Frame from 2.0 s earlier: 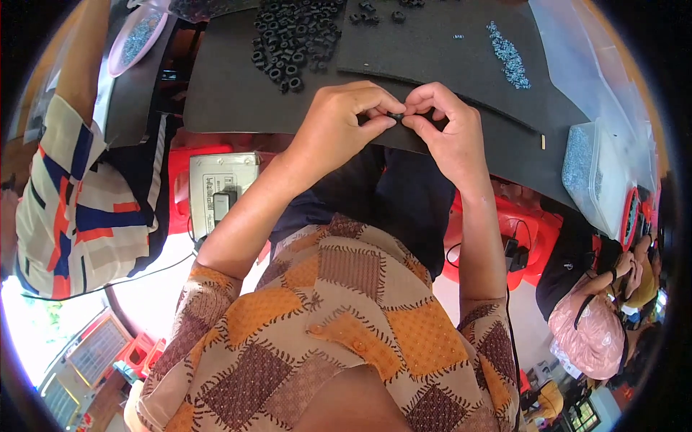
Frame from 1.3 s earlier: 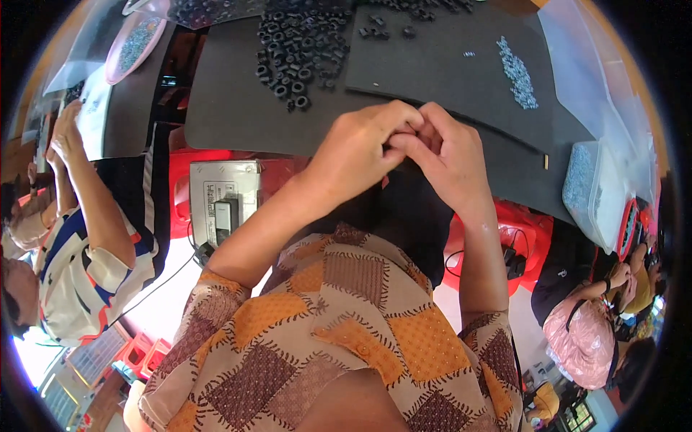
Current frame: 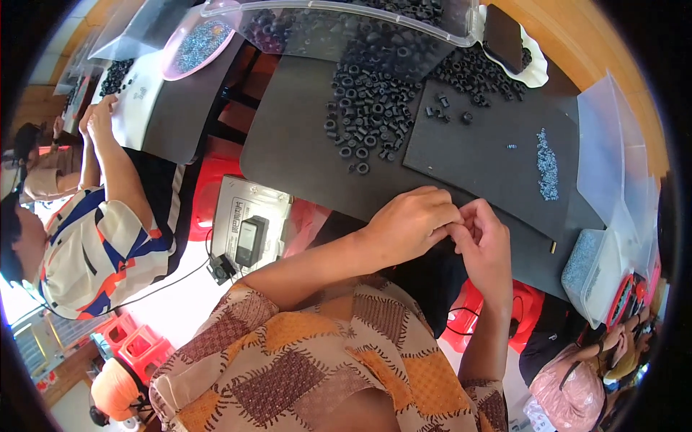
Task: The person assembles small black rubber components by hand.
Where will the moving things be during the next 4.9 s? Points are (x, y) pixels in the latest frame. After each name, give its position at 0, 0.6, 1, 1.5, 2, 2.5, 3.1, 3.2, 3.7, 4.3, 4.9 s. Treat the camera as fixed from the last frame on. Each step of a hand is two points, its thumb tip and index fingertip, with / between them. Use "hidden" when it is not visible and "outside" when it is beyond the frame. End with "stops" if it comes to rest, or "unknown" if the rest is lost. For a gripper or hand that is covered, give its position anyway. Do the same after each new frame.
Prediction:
black rubber ring assembly: hidden hidden hidden (463, 197) (462, 201) (466, 200) (462, 209) (463, 209) (462, 201) (450, 200) (442, 204)
left hand: (447, 231)/(449, 222) (450, 231)/(453, 221) (452, 229)/(455, 220) (451, 199)/(461, 186) (451, 205)/(461, 187) (457, 208)/(462, 191) (455, 216)/(459, 200) (454, 215)/(458, 199) (448, 204)/(461, 188) (443, 205)/(453, 179) (437, 207)/(452, 173)
right hand: (453, 224)/(461, 222) (453, 224)/(459, 224) (454, 222)/(460, 223) (469, 217)/(476, 200) (470, 215)/(471, 206) (479, 206)/(463, 216) (474, 213)/(461, 222) (474, 213)/(462, 220) (468, 217)/(466, 183) (444, 211)/(449, 179) (432, 219)/(439, 201)

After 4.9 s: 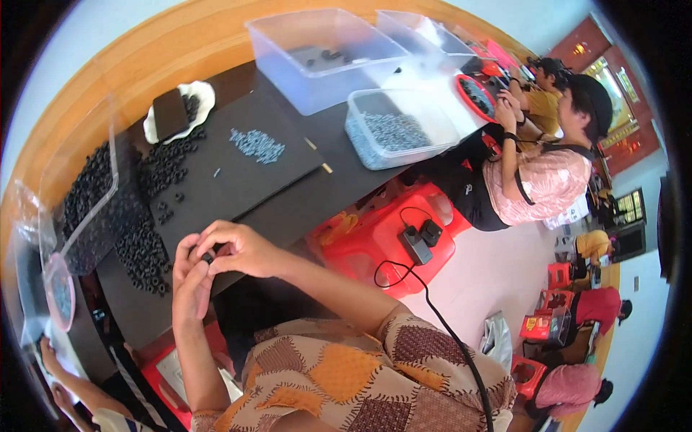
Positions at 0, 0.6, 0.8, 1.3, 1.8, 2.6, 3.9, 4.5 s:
left hand: (203, 264)/(197, 236) (204, 257)/(194, 230) (204, 250)/(196, 230) (205, 247)/(204, 245) (204, 258)/(202, 255) (205, 261)/(201, 259) (199, 252)/(199, 252) (193, 250)/(194, 250)
right hand: (214, 271)/(201, 259) (220, 264)/(202, 254) (216, 259)/(207, 249) (214, 257)/(213, 246) (215, 257)/(211, 249) (214, 256)/(212, 251) (210, 255)/(211, 249) (208, 256)/(210, 250)

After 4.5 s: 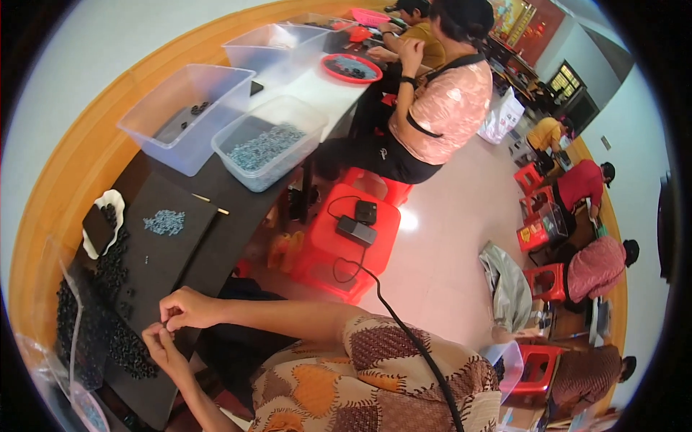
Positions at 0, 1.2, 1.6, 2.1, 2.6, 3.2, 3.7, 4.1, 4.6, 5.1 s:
black rubber ring assembly: (165, 325) (159, 325) (161, 326) (160, 329) (162, 326) (163, 330) (163, 331) (171, 305) (172, 312) (171, 314)
left hand: (159, 329)/(161, 328) (150, 325)/(155, 326) (151, 326)/(155, 326) (151, 328)/(156, 329) (154, 327)/(158, 329) (154, 329)/(158, 329) (155, 330)/(158, 330) (160, 314)/(160, 305) (169, 324)/(166, 307) (179, 322)/(160, 312)
right hand: (170, 328)/(169, 323) (167, 333)/(163, 323) (169, 333)/(166, 325) (168, 337)/(166, 327) (169, 336)/(167, 327) (168, 336)/(170, 328) (168, 336)/(171, 330) (179, 306)/(170, 301) (177, 313)/(168, 308) (177, 307)/(167, 301)

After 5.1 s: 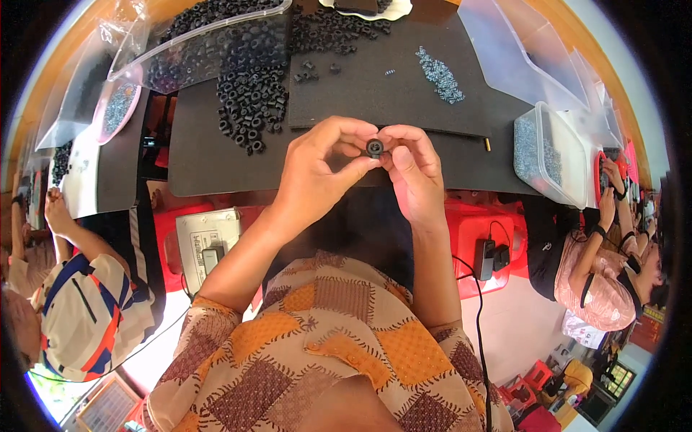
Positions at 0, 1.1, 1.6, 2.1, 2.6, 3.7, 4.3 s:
black rubber ring assembly: (374, 147) (371, 159) (374, 160) (372, 158) (372, 161) hidden hidden
left hand: (369, 161)/(370, 132) (370, 173)/(377, 144) (371, 172)/(379, 148) (371, 170)/(379, 148) (372, 172)/(376, 151) (353, 156)/(360, 127) (360, 158)/(359, 156)
right hand: (394, 153)/(386, 134) (382, 159)/(383, 154) (384, 159)/(388, 157) (382, 159)/(387, 160) (383, 155)/(386, 156) (516, 75)/(519, 72) (410, 87)/(432, 61)

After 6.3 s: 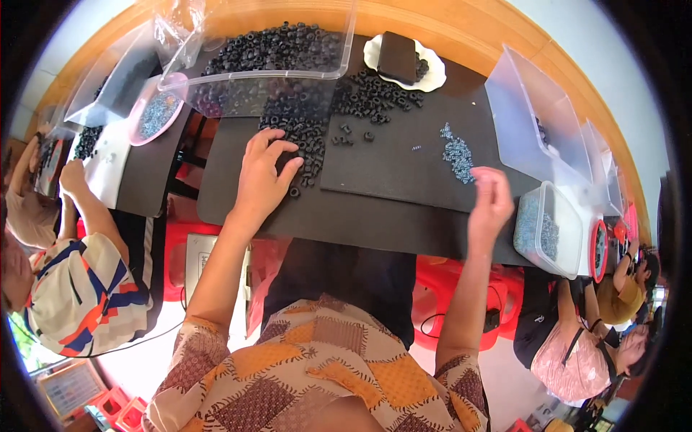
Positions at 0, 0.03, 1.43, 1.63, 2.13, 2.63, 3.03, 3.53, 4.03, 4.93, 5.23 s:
black rubber ring: hidden hidden (376, 163) (381, 168) (389, 172) (387, 189) (381, 195) (375, 188) (376, 182) (380, 192) (381, 190)
small blue metal spring: (416, 147) (416, 147) (417, 146) (418, 147) (422, 154) (393, 191) (384, 198) (379, 192) (380, 184) (383, 194) (382, 191)
small black rubber insert: (382, 119) (382, 119) (382, 119) (382, 119) (382, 119) (382, 119) (382, 119) (382, 119) (388, 118) (393, 186) (396, 192)
left hand: (298, 161)/(292, 148) (298, 160)/(293, 148) (373, 174)/(376, 149) (380, 182)/(383, 157) (388, 180)/(392, 162) (387, 198)/(389, 176) (382, 203)/(382, 186) (374, 199)/(374, 183) (373, 193)/(373, 172) (376, 200)/(379, 182) (376, 198)/(378, 181)
right hand: (497, 176)/(491, 175) (481, 178)/(478, 177) (425, 149)/(423, 139) (423, 148)/(423, 142) (426, 159)/(429, 154) (402, 193)/(406, 189) (391, 202)/(394, 197) (394, 186)/(394, 175) (395, 121)/(396, 113) (396, 196)/(404, 187) (401, 199)/(408, 191)

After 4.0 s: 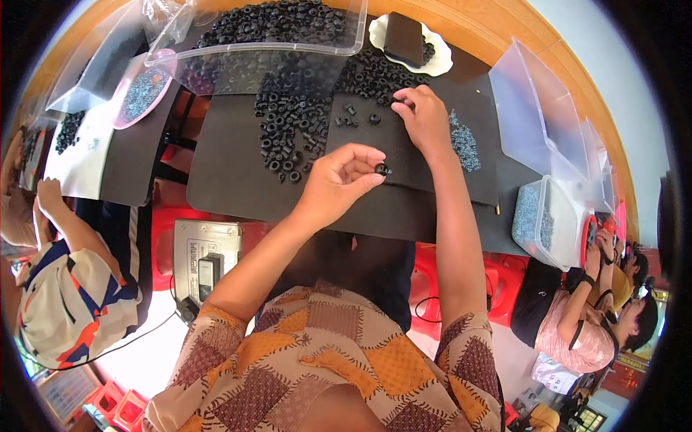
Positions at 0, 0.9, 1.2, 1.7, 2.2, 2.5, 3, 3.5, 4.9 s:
black rubber ring: (382, 168) (385, 179) (387, 177) (388, 181) (390, 185) (391, 191) (393, 192) (396, 195) (398, 209)
small black rubber insert: (393, 102) (406, 175) (409, 182) (403, 186) (398, 188) (398, 193) (400, 195) (402, 197) (398, 211)
left hand: (378, 180)/(379, 158) (381, 187)/(385, 168) (382, 185)/(384, 167) (384, 190)/(389, 173) (386, 192)/(390, 178) (388, 196)/(392, 186) (387, 199)/(393, 189) (389, 202)/(399, 189) (389, 211)/(398, 201)
right hand: (398, 105)/(400, 97) (404, 185)/(412, 176) (409, 188)/(416, 180) (406, 189)/(409, 181) (403, 192)/(407, 184) (403, 197)/(408, 190) (402, 201)/(409, 195) (401, 204)/(407, 198) (399, 219)/(410, 208)

